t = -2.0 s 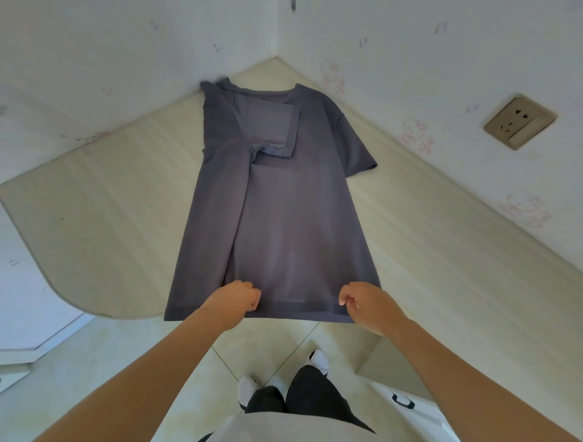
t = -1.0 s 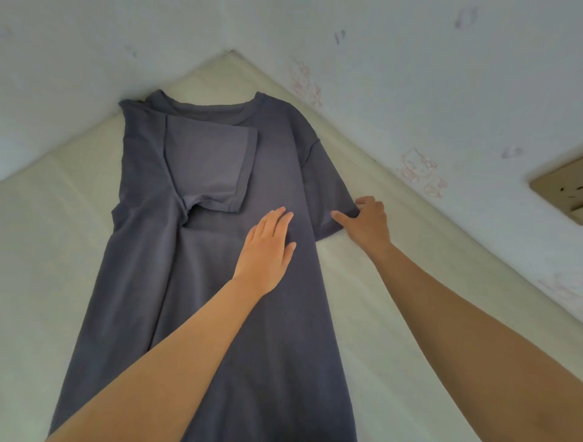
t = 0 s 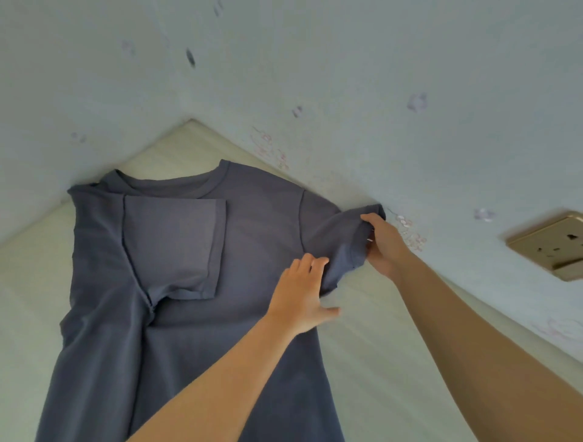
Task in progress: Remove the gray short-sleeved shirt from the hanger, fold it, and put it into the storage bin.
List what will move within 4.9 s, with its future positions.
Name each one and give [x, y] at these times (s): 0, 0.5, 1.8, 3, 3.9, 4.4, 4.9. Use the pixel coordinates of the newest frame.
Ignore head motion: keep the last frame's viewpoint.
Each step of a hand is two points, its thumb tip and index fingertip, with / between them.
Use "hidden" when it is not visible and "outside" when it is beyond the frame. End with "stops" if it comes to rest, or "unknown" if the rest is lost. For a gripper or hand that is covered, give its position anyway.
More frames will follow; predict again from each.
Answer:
gray short-sleeved shirt: [200, 310] [169, 315] [173, 299] [147, 434] outside outside [137, 399]
left hand: [338, 304]/[326, 263] [227, 290]/[227, 280] [126, 279]/[98, 255] outside outside outside [111, 308]/[109, 308]
right hand: [358, 218]/[355, 218] [205, 173]/[198, 182] [201, 203]/[205, 178] outside outside outside outside/[159, 421]

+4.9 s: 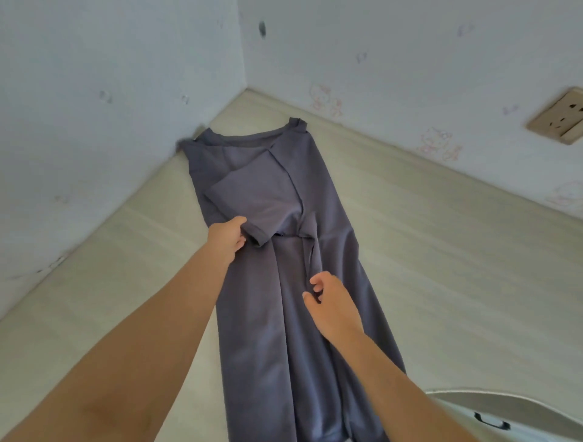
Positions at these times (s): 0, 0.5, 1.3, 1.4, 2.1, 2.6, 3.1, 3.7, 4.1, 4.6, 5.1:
gray short-sleeved shirt: [287, 273] [278, 261] [276, 261] [277, 260] [292, 294] [299, 318] [291, 301] [290, 298] [293, 304] [296, 308] [297, 303]
left hand: [250, 217]/[239, 224] [210, 181]/[201, 173] [218, 198]/[216, 175] [238, 232]/[244, 209] outside/[284, 440] outside/[295, 440] outside/[257, 423] outside/[263, 424] outside/[264, 430] outside/[262, 438] outside/[266, 428]
right hand: [306, 291]/[311, 280] [283, 298]/[287, 288] [292, 308]/[291, 289] [289, 313]/[290, 288] [323, 420]/[334, 407] [348, 418]/[344, 427] [419, 411]/[371, 380] [390, 402]/[364, 366] [376, 440]/[372, 380] outside/[376, 410] [394, 396]/[360, 374]

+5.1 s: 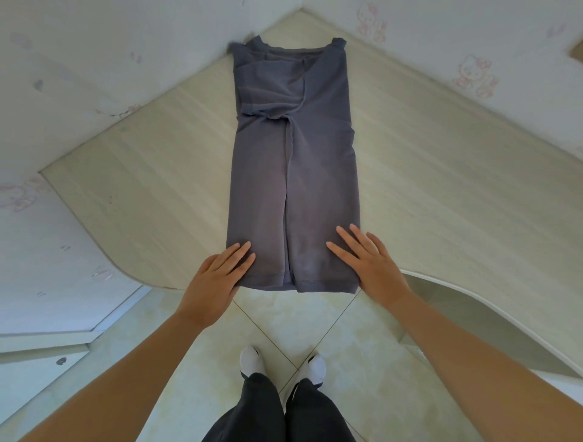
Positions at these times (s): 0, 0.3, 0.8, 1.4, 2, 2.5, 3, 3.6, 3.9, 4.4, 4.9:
gray short-sleeved shirt: [294, 169] [297, 184] [298, 168] [294, 165] [292, 174] [293, 174] [292, 161] [286, 167] [287, 173] [281, 140] [283, 160]
left hand: [238, 282]/[249, 255] [249, 292]/[258, 277] [262, 216]/[266, 225] [242, 195]/[237, 216] [237, 218]/[223, 214] [220, 242]/[235, 208] [230, 214]/[244, 195] [222, 121]/[232, 143] [240, 148]/[231, 158] [220, 110]/[221, 114] [264, 156]/[257, 138]
right hand: [359, 267]/[334, 240] [353, 297]/[332, 270] [355, 225]/[348, 229] [348, 200]/[352, 216] [352, 219]/[359, 222] [375, 236]/[360, 196] [362, 217]/[342, 198] [339, 127]/[339, 147] [335, 152]/[344, 161] [332, 100]/[331, 111] [305, 149]/[307, 132]

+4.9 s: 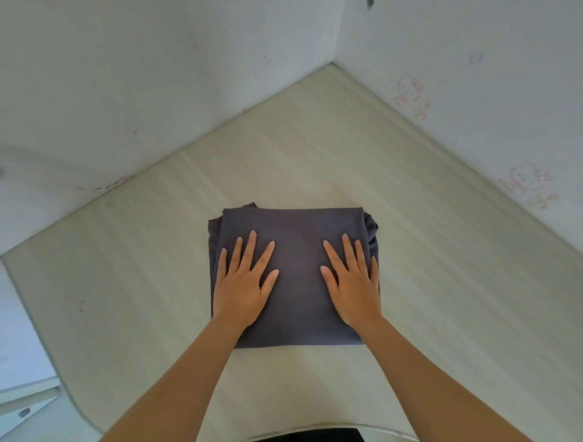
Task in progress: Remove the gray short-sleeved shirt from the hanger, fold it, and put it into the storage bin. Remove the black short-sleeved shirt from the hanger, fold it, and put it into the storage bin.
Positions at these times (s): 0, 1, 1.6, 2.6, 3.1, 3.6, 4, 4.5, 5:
gray short-sleeved shirt: [296, 275] [314, 333] outside outside outside outside outside outside hidden
left hand: [275, 269]/[268, 240] [281, 312]/[279, 279] outside outside outside outside outside unknown
right hand: [325, 267]/[329, 239] [374, 339]/[393, 309] outside outside outside outside outside unknown

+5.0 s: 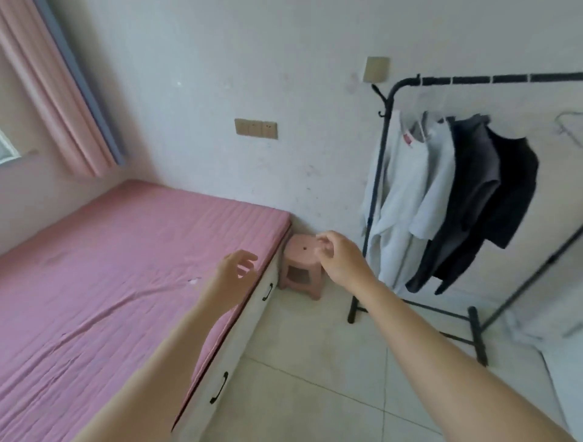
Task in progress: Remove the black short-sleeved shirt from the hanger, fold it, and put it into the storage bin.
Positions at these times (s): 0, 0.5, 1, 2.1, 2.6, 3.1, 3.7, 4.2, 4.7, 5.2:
black short-sleeved shirt: [503, 200] [503, 200] [503, 200] [522, 192] [546, 191] [572, 197] [550, 197] [540, 198] [534, 177] [528, 194]
pale pink wire hanger: hidden [524, 118] [524, 118] [541, 114] outside outside outside outside outside outside
left hand: [250, 272]/[255, 263] [420, 217]/[425, 211] [481, 165]/[486, 162] [512, 145]/[516, 147] [513, 144]/[509, 123] [545, 124]/[513, 120] [535, 124]/[526, 118] [510, 120]/[510, 130] [502, 114]/[505, 122] [534, 123]/[527, 133]
right hand: [318, 247]/[315, 237] [488, 209]/[491, 194] [548, 171]/[554, 160] [550, 117]/[542, 114] outside outside outside outside outside outside/[581, 103]

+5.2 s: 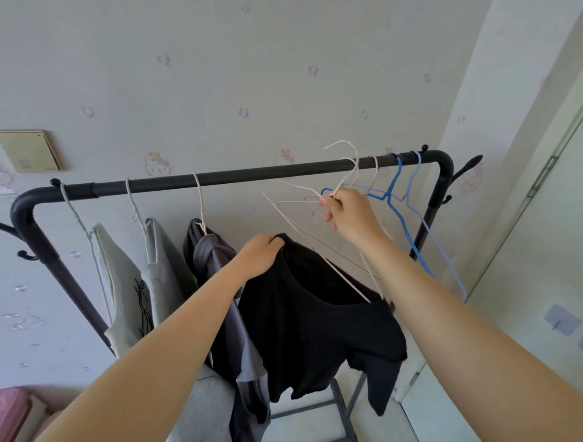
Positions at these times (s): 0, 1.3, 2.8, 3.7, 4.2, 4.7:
black short-sleeved shirt: [314, 324] [311, 428] hidden hidden hidden hidden
pale pink wire hanger: [330, 226] [340, 264] hidden hidden hidden hidden
left hand: [280, 237]/[277, 255] [351, 336]/[331, 345] unknown
right hand: [326, 196]/[321, 207] [398, 369]/[380, 358] unknown

